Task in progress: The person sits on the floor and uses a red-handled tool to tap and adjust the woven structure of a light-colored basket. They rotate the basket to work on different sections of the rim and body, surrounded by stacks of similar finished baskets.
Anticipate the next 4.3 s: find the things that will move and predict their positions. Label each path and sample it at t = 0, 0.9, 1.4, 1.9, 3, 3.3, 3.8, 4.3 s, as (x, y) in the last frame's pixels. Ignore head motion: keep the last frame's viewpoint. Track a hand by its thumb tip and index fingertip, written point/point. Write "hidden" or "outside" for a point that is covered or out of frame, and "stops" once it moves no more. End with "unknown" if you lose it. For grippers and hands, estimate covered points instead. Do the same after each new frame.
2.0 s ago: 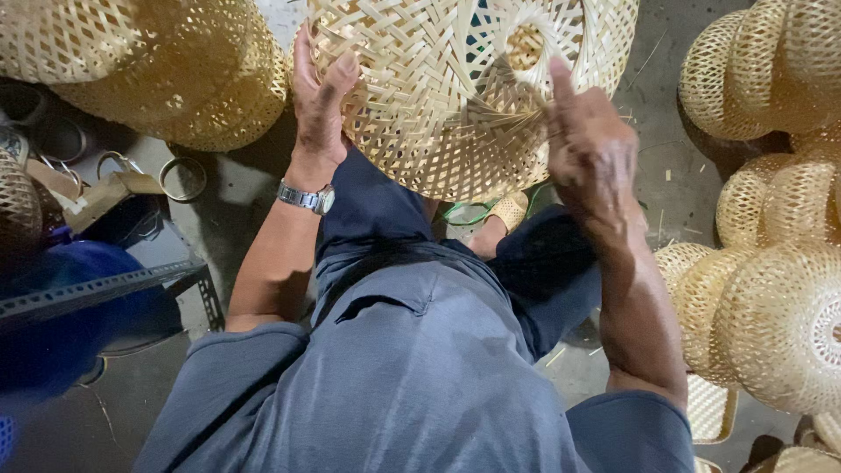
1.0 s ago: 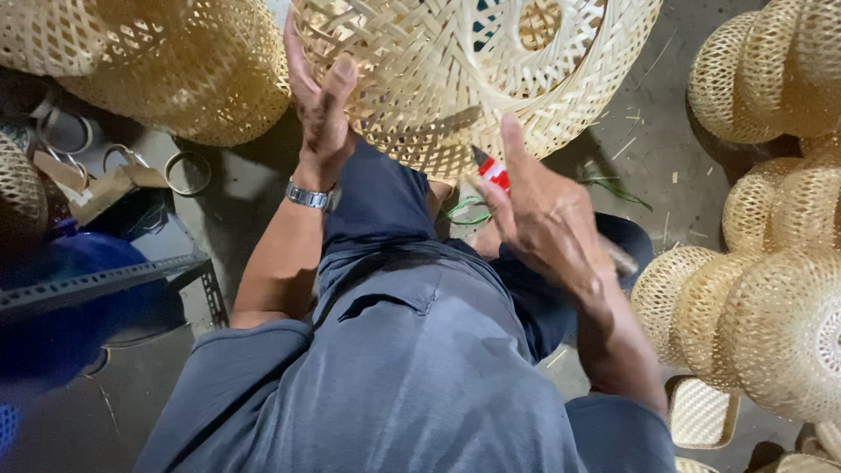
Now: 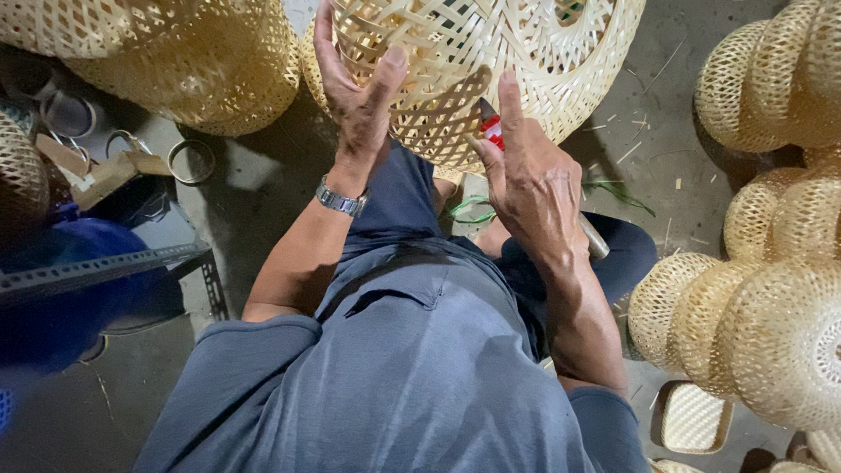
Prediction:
round woven bamboo basket: (484, 66) (478, 62) (479, 61) (477, 59) (498, 69) stops
red-handled cutting tool: (493, 130) (492, 152) (486, 128) hidden (532, 169) (517, 142) (510, 126) (546, 162)
left hand: (397, 66)/(332, 9) (408, 69)/(337, 17) (422, 73)/(341, 25) (410, 70)/(341, 25) (392, 61)/(347, 18) (398, 59)/(350, 14) stops
right hand: (476, 148)/(514, 74) (471, 154)/(515, 95) (465, 131)/(512, 70) (517, 117)/(526, 110) (512, 173)/(564, 121) (495, 152)/(551, 88) (501, 145)/(522, 96) (531, 159)/(572, 112)

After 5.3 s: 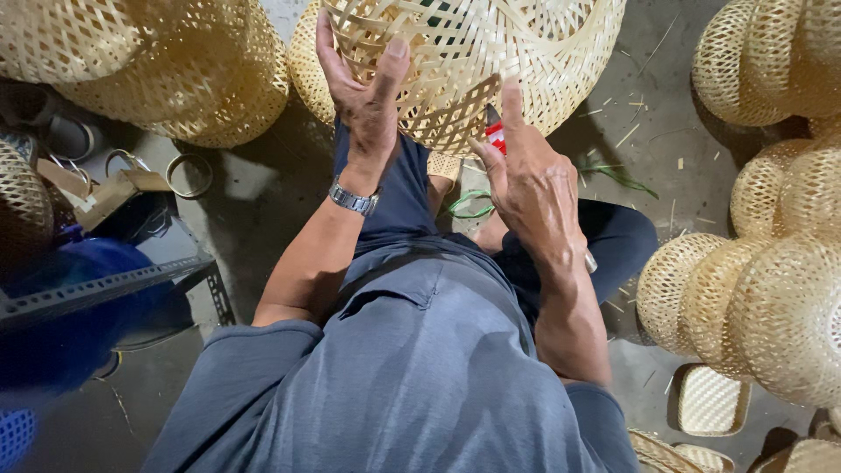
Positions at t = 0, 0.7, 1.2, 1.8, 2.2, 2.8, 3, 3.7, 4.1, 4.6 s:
round woven bamboo basket: (473, 63) (481, 65) (480, 53) (484, 9) outside outside outside outside (497, 23) (445, 85)
red-handled cutting tool: (495, 137) (529, 140) (508, 142) hidden hidden (591, 195) (617, 174) (629, 155) (637, 145) (607, 153)
left hand: (399, 59)/(332, 7) (397, 52)/(343, 8) (415, 68)/(328, 11) (410, 67)/(344, 25) (442, 68)/(365, 12) (413, 55)/outside (411, 47)/outside (366, 24)/(382, 2) (354, 14)/outside (280, 36)/(306, 22)
right hand: (478, 148)/(516, 81) (524, 155)/(545, 104) (492, 159)/(530, 90) (481, 165)/(490, 122) (494, 160)/(515, 118) (619, 152)/(596, 158) (614, 155)/(599, 172) (623, 141)/(605, 155) (630, 130)/(614, 144) (584, 130)/(558, 126)

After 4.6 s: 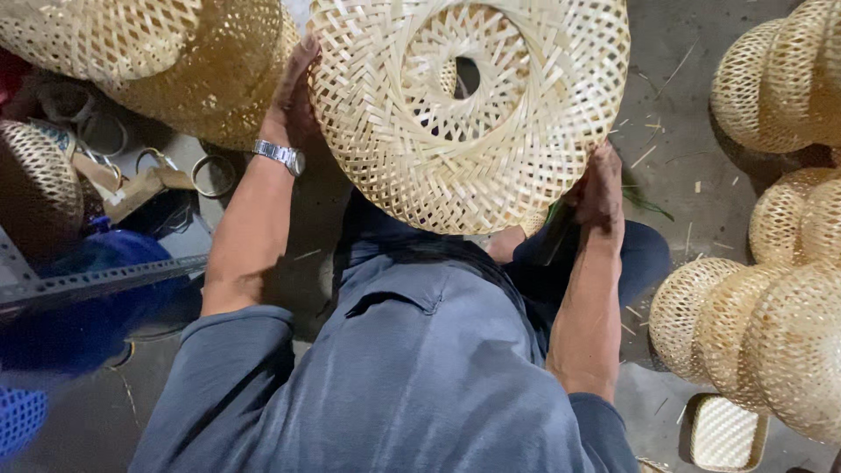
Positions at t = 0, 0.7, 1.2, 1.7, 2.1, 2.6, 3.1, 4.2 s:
round woven bamboo basket: (467, 95) (474, 105) (517, 79) (505, 57) (526, 62) (551, 62) (525, 67) (541, 68)
red-handled cutting tool: (628, 168) (591, 176) (575, 191) (595, 201) (632, 158) (662, 165) (616, 179) (639, 175)
left hand: (311, 44)/(336, 31) (522, 152)/(463, 75) (513, 79)/(465, 48) (505, 85)/(456, 30) (505, 72)/(476, 32) (536, 98)/(503, 31) (541, 55)/outside (536, 67)/outside
right hand: (605, 144)/(579, 139) (572, 173)/(574, 153) (545, 186)/(585, 140) (566, 183)/(572, 167) (590, 139)/(633, 103) (641, 142)/(643, 124) (585, 151)/(617, 138) (633, 176)/(661, 149)

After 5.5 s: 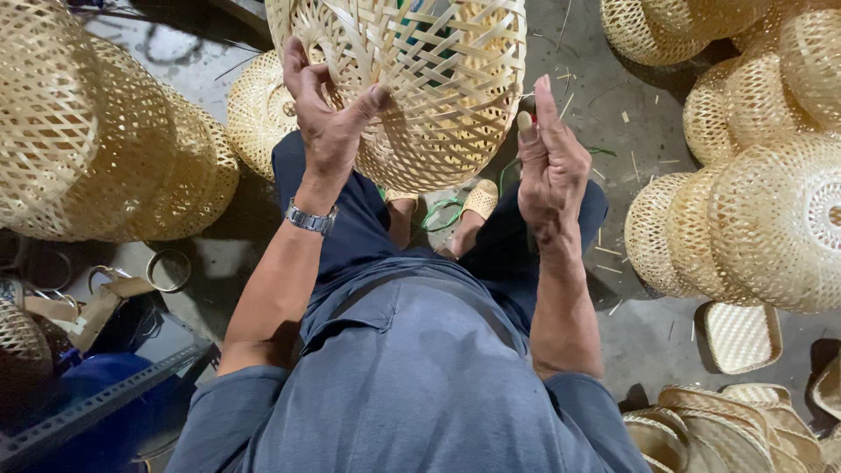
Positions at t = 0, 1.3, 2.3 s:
round woven bamboo basket: (401, 79) (374, 64) (367, 64)
red-handled cutting tool: (532, 122) (499, 137) (490, 124)
left hand: (381, 92)/(344, 70) (406, 83)/(333, 66) (407, 84)/(331, 68)
right hand: (523, 124)/(544, 84) (481, 128)/(533, 80) (466, 112)/(522, 70)

